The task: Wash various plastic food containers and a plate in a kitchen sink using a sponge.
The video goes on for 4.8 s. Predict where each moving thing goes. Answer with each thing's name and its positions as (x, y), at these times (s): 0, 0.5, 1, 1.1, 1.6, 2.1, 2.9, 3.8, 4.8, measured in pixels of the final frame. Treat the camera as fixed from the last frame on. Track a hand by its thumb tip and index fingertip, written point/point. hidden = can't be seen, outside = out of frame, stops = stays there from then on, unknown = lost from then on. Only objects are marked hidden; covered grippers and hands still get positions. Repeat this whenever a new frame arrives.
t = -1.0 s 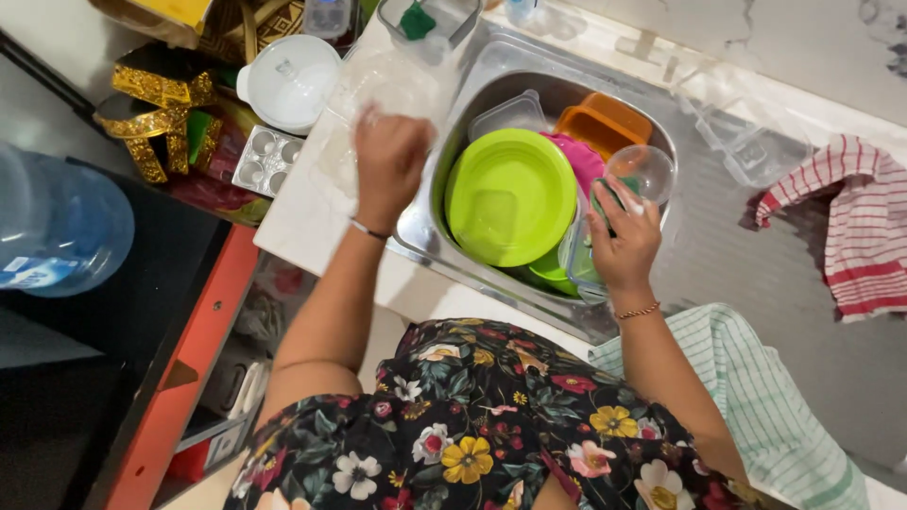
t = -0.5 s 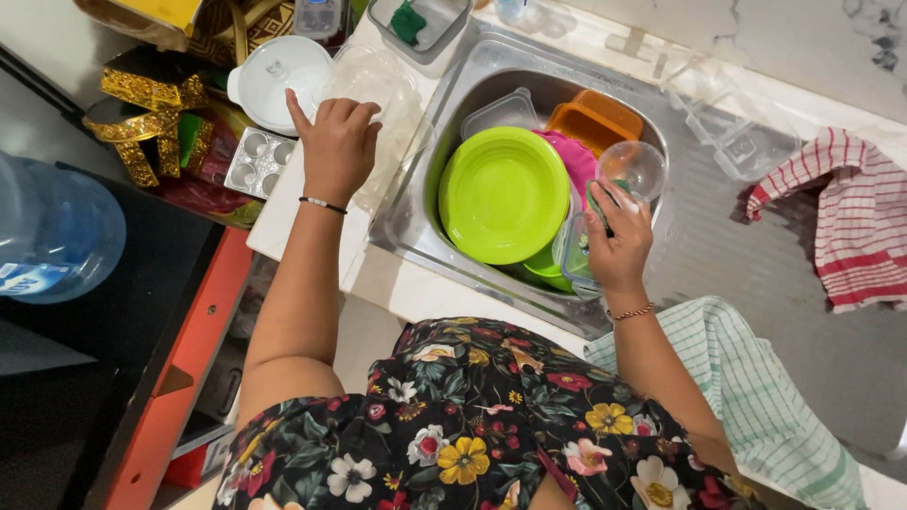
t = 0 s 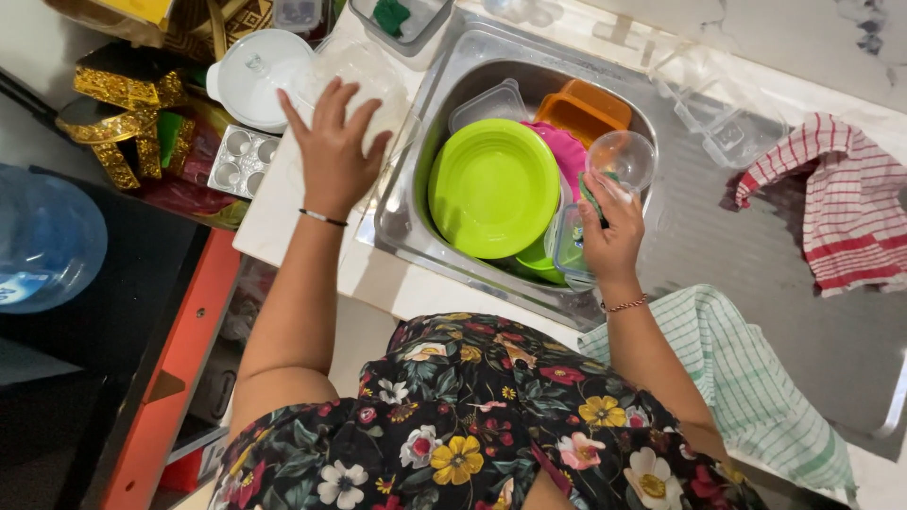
lime green plastic plate: (495, 188) (495, 188) (496, 190) (494, 189) (495, 193) (500, 191) (509, 182) (542, 171) (544, 168)
yellow and green sponge: (592, 197) (594, 205) (597, 210) (600, 211) (603, 210) (602, 210) (622, 226) (534, 148) (535, 213)
left hand: (390, 135)/(383, 109) (483, 180)/(484, 143) (469, 161)/(461, 121) (468, 159)/(462, 120) (462, 153)/(455, 124) (469, 154)/(456, 134) (485, 152)/(482, 145) (473, 179)/(483, 170) (466, 170)/(483, 165)
right hand: (580, 201)/(586, 178) (581, 208)/(588, 184) (586, 214)/(589, 190) (590, 214)/(593, 191) (593, 216)/(598, 194) (592, 215)/(597, 193) (639, 210)/(637, 184) (500, 182)/(512, 147) (523, 214)/(530, 212)

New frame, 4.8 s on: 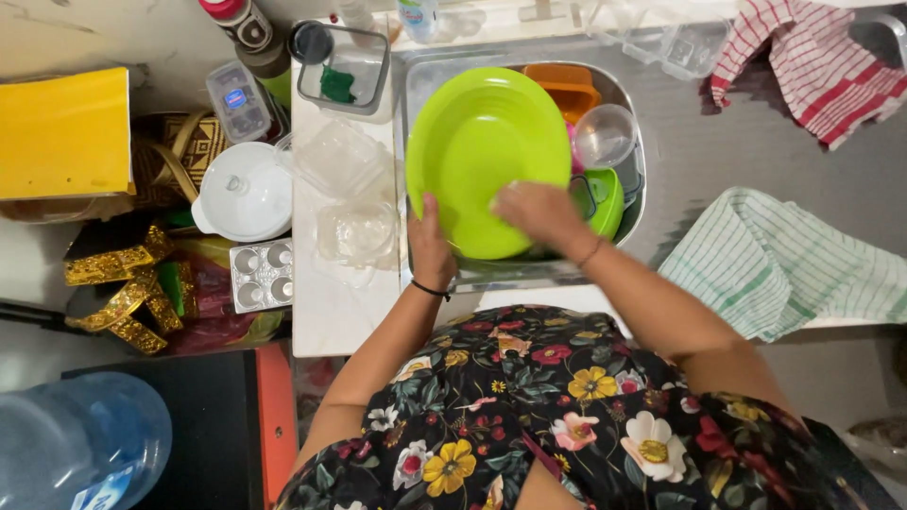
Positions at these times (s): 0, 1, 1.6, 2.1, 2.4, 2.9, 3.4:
lime green plastic plate: (488, 162) (519, 187) (482, 162) (485, 153) (493, 165) (503, 171) (504, 180)
yellow and green sponge: (507, 201) (538, 116) (502, 172) (491, 176) (524, 142) (477, 185) (481, 182)
left hand: (426, 193)/(442, 180) (454, 205)/(471, 198) (420, 197)/(436, 183) (423, 191)/(441, 179) (435, 198)/(449, 185) (438, 204)/(457, 196) (439, 204)/(458, 196)
right hand: (496, 207)/(503, 201) (488, 182)/(494, 122) (485, 240)/(477, 182) (473, 251)/(475, 180) (481, 218)/(491, 151) (471, 246)/(467, 173) (477, 222)/(472, 160)

